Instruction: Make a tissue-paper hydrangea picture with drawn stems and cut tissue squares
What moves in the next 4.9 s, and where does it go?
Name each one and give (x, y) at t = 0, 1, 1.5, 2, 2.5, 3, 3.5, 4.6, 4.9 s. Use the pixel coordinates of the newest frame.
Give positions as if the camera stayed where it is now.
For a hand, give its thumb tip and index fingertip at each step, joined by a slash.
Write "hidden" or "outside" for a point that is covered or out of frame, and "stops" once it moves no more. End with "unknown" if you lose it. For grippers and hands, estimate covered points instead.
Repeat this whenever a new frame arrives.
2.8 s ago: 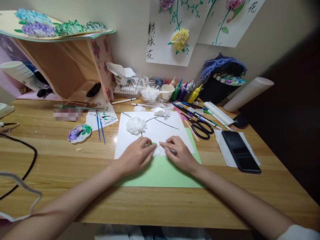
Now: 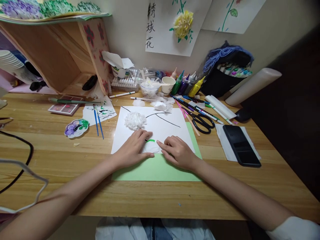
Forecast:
left hand: (155, 155)/(155, 135) (157, 151)/(160, 139) (157, 151)/(157, 133) (157, 151)/(156, 133) (156, 150)/(156, 134) (155, 144)/(154, 132) (155, 148)/(160, 135) (155, 161)/(167, 143) (153, 156)/(163, 139)
right hand: (163, 150)/(157, 142) (166, 151)/(158, 141) (162, 157)/(156, 140) (160, 154)/(154, 139) (160, 156)/(153, 143) (163, 150)/(158, 143) (172, 136)/(165, 132) (172, 132)/(165, 126) (171, 137)/(163, 128)

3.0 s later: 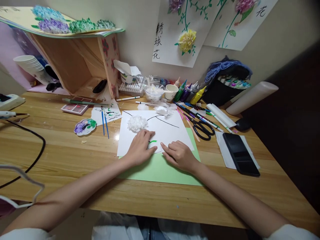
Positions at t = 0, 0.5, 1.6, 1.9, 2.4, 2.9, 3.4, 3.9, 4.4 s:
left hand: (157, 146)/(156, 135) (157, 150)/(162, 138) (156, 162)/(168, 146) (155, 157)/(165, 141) (150, 163)/(161, 149) (152, 164)/(163, 146) (153, 162)/(160, 139) (158, 153)/(158, 131) (154, 161)/(153, 137)
right hand: (164, 153)/(160, 146) (173, 140)/(167, 136) (174, 136)/(167, 130) (172, 140)/(166, 132) (169, 149)/(160, 139) (170, 143)/(164, 132) (168, 145)/(162, 134) (158, 150)/(160, 139) (161, 155)/(157, 141)

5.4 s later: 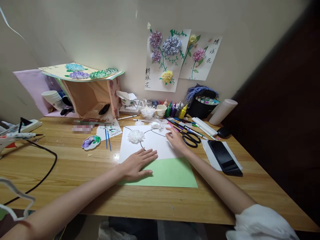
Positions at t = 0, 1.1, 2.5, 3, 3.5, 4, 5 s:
folded white tissue piece: (157, 125) (165, 125) (169, 126) (191, 125) (194, 127) (189, 128) (189, 128)
left hand: (153, 175)/(160, 156) (170, 128)/(163, 131) (174, 118)/(171, 119) (151, 168)/(158, 153) (150, 167)/(156, 152) (147, 163)/(149, 143) (149, 164)/(149, 144)
right hand: (167, 135)/(164, 128) (172, 123)/(168, 124) (175, 123)/(177, 131) (195, 124)/(196, 128) (195, 124)/(194, 127) (158, 168)/(149, 158) (156, 162)/(148, 154)

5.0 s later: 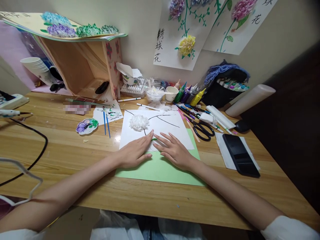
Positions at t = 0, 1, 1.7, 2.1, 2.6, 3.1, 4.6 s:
left hand: (153, 157)/(155, 134) (152, 162)/(159, 145) (155, 163)/(162, 141) (153, 163)/(158, 139) (154, 162)/(157, 138) (155, 163)/(163, 142) (159, 173)/(167, 147)
right hand: (161, 154)/(152, 145) (164, 151)/(156, 144) (163, 148)/(158, 136) (161, 153)/(156, 138) (160, 156)/(155, 140) (163, 145)/(162, 132) (168, 145)/(162, 138)

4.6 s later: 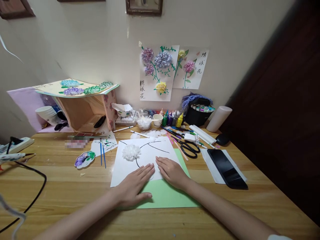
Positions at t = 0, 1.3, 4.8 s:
white paper with drawn stems and tissue flower: (146, 159) (139, 165) (155, 159)
left hand: (152, 198)/(157, 170) (110, 171)/(109, 169) (77, 74)/(78, 70)
right hand: (159, 167)/(154, 161) (157, 136)/(155, 138) (188, 126)/(185, 129)

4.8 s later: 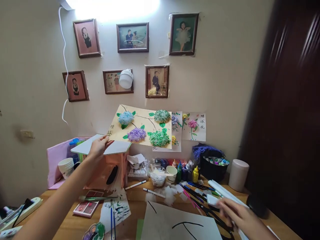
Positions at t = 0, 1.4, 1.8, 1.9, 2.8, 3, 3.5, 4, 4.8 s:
white paper with drawn stems and tissue flower: (180, 230) (180, 230) (180, 230) (180, 230) (180, 230) (180, 230) (180, 230) (180, 230) outside
yellow hydrangea picture: (142, 127) (180, 163) (183, 176) (183, 177) (138, 159) (119, 145) (102, 147) stops
left hand: (112, 139)/(114, 136) (151, 173)/(148, 171) (151, 185)/(149, 185) (149, 186)/(148, 185) (77, 192)/(93, 196) (70, 199)/(82, 203) (102, 220)/(102, 224) (144, 230)/(143, 225) (145, 229)/outside
right hand: (214, 197)/(212, 198) (211, 175)/(206, 174) (215, 190)/(211, 188) (215, 190)/(211, 189) (164, 167)/(163, 165) (143, 151)/(142, 151) (124, 144)/(122, 144) (203, 213)/(204, 214) (230, 214)/(225, 213)

